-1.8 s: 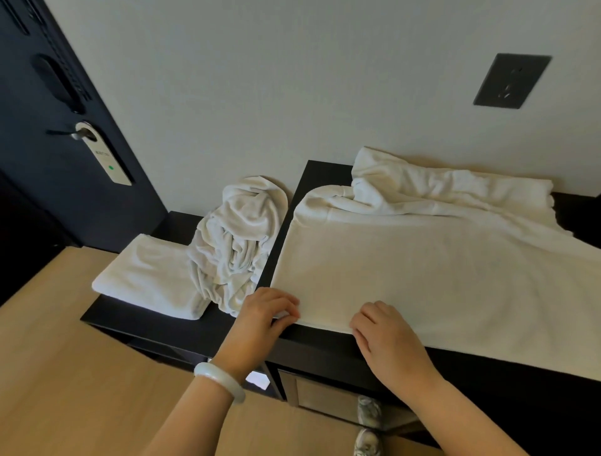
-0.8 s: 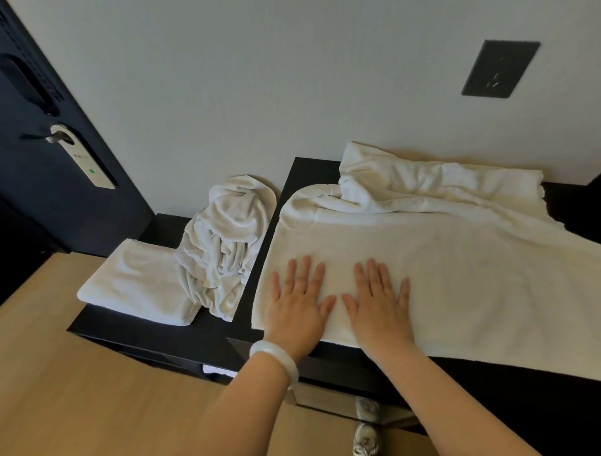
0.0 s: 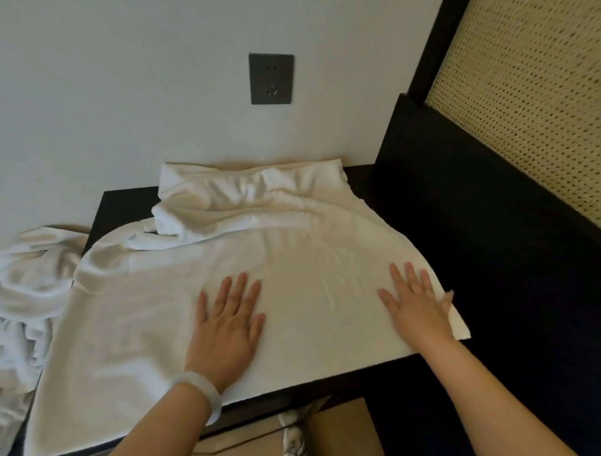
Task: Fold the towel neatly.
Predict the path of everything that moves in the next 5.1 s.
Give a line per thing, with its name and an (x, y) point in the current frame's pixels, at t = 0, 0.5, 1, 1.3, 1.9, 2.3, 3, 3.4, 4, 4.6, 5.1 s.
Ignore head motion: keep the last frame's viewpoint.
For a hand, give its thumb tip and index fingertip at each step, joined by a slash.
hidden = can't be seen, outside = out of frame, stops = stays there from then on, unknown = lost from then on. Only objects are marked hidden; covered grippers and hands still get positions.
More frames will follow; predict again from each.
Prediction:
large white embossed towel: (254, 273) (260, 273) (270, 279) (274, 286) (291, 283) (268, 269) (247, 252) (247, 245) (251, 263) (252, 285) (251, 251)
left hand: (259, 313)/(255, 282) (257, 315)/(253, 279) (239, 373)/(238, 344) (193, 318)/(184, 289) (166, 274)/(151, 259) (131, 270)/(132, 286) (117, 238)/(109, 257) (94, 228)/(81, 233) (133, 259)/(118, 237) (123, 319)/(109, 301) (115, 227)/(121, 234)
right hand: (383, 289)/(394, 263) (315, 283)/(322, 255) (329, 312)/(333, 312) (280, 292)/(281, 261) (262, 255)/(249, 245) (263, 235)/(259, 211) (228, 243)/(234, 232) (233, 237)/(244, 224) (249, 231)/(259, 217) (250, 278)/(257, 261) (229, 184)/(224, 183)

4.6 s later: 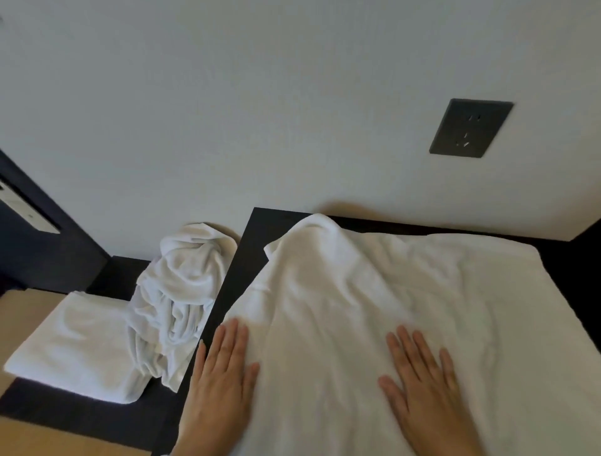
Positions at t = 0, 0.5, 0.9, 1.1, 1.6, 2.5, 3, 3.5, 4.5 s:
large white embossed towel: (385, 376) (387, 325) (385, 303) (365, 289) (366, 295) (367, 294) (369, 304) (371, 316) (382, 342)
left hand: (252, 360)/(243, 329) (261, 252)/(264, 260) (271, 228)/(271, 230) (254, 189)/(257, 191) (250, 215)/(271, 207) (249, 207)/(252, 205) (301, 260)/(291, 244) (248, 261)/(236, 244) (293, 278)/(286, 258)
right hand: (385, 367)/(390, 339) (378, 238)/(371, 231) (374, 248)/(374, 241) (384, 229)/(383, 218) (381, 227)/(381, 219) (385, 222)/(383, 217) (345, 242)/(350, 226) (326, 227)/(323, 221) (370, 245)/(374, 234)

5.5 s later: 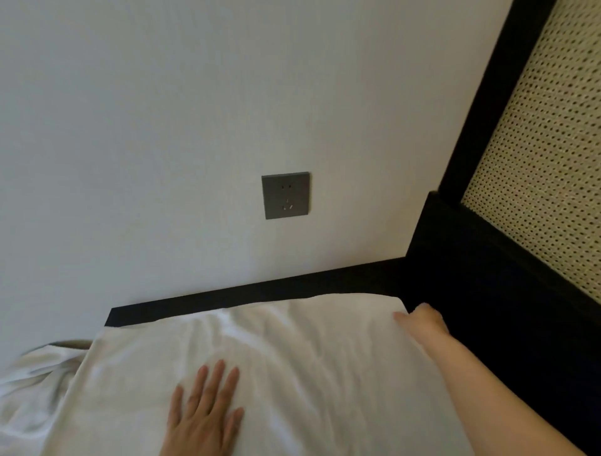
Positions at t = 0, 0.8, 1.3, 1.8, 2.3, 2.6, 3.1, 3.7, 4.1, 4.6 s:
large white embossed towel: (263, 414) (269, 428) (279, 408) (281, 385) (281, 384) (284, 386) (295, 417) (281, 444) outside outside
left hand: (238, 399)/(237, 372) (292, 343)/(283, 310) (288, 338)/(279, 311) (283, 302)/(279, 297) (270, 294)/(261, 297) (273, 294)/(263, 297) (268, 292)/(261, 296) (315, 359)/(312, 326) (306, 387)/(300, 346) (265, 415)/(255, 384)
right hand: (394, 316)/(416, 317) (384, 300)/(389, 296) (392, 277)/(394, 274) (387, 278)/(390, 277) (385, 272)/(390, 278) (385, 269)/(387, 272) (381, 262)/(387, 256) (393, 316)/(405, 296) (386, 343)/(400, 317) (335, 373)/(348, 338)

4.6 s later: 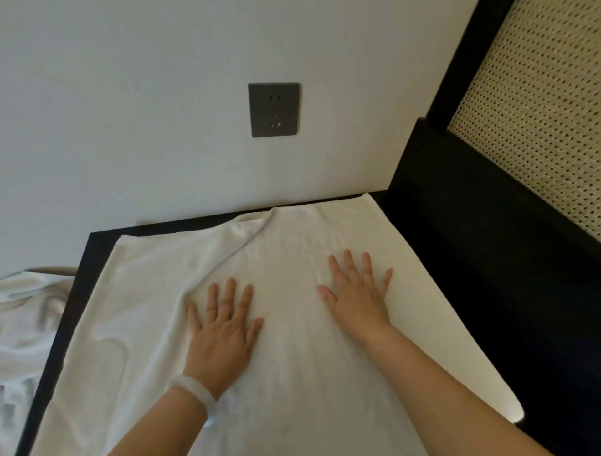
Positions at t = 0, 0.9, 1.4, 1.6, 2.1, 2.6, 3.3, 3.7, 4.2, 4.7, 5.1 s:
large white embossed towel: (272, 371) (260, 308) (241, 286) (246, 290) (241, 294) (244, 299) (249, 306) stops
left hand: (257, 317)/(246, 297) (143, 262)/(144, 247) (98, 229)/(91, 238) (98, 231)/(102, 243) (126, 243)/(118, 233) (100, 228)/(101, 228) (203, 250)/(196, 233) (264, 251)/(259, 228) (263, 251)/(259, 227) (131, 274)/(109, 257) (118, 309)/(100, 288)
right hand: (321, 282)/(333, 256) (234, 240)/(234, 223) (231, 239)/(227, 217) (232, 242)/(236, 231) (214, 241)/(227, 223) (215, 247)/(225, 230) (298, 223)/(304, 209) (331, 219)/(334, 201) (317, 213)/(330, 195) (286, 252)/(291, 228) (285, 274)/(292, 252)

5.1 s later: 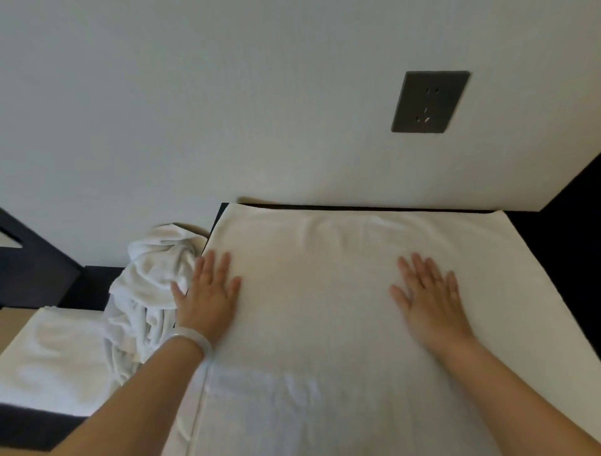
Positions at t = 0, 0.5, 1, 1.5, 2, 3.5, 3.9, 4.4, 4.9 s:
large white embossed towel: (376, 362) (376, 362) (376, 362) (373, 366) (376, 344) (375, 333) (368, 337) (375, 351) (390, 371)
left hand: (236, 277)/(224, 253) (315, 329)/(307, 303) (332, 346)/(319, 318) (305, 335)/(293, 297) (336, 353)/(329, 316) (308, 325)/(293, 293) (335, 367)/(327, 331) (331, 394)/(316, 355) (268, 455)/(262, 403)
right hand: (394, 284)/(403, 261) (460, 323)/(463, 289) (527, 332)/(558, 312) (443, 341)/(452, 302) (380, 353)/(384, 319) (446, 324)/(461, 297) (549, 373)/(567, 343) (517, 403)/(524, 357) (329, 432)/(337, 381)

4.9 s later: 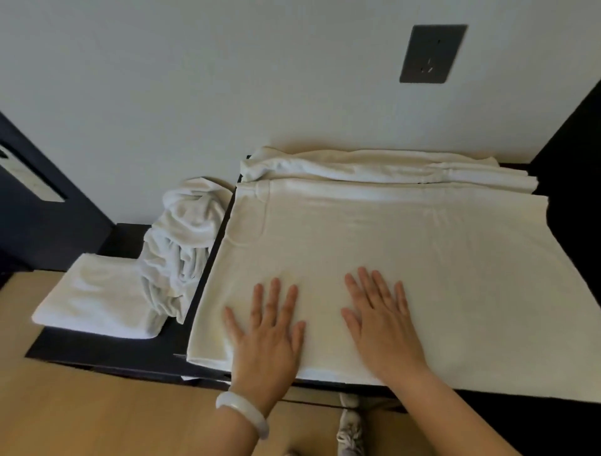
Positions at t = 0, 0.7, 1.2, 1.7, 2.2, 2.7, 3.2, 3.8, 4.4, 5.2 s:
large white embossed towel: (394, 263) (385, 265) (384, 274) (385, 272) (373, 245) (373, 257) (379, 233) (367, 253) (361, 235) (330, 201)
left hand: (297, 324)/(290, 295) (260, 364)/(264, 342) (238, 369)/(242, 370) (196, 370)/(209, 343) (176, 277)/(183, 295) (197, 190)/(209, 212) (254, 187)/(244, 201) (243, 273)/(254, 251) (241, 206)/(239, 211) (209, 158)/(215, 172)
right hand: (345, 310)/(351, 282) (324, 381)/(324, 361) (333, 382)/(335, 382) (373, 391)/(362, 361) (463, 296)/(452, 288) (472, 202)/(454, 218) (406, 195)/(407, 184) (365, 243)/(364, 236) (429, 198)/(449, 202) (385, 140)/(391, 148)

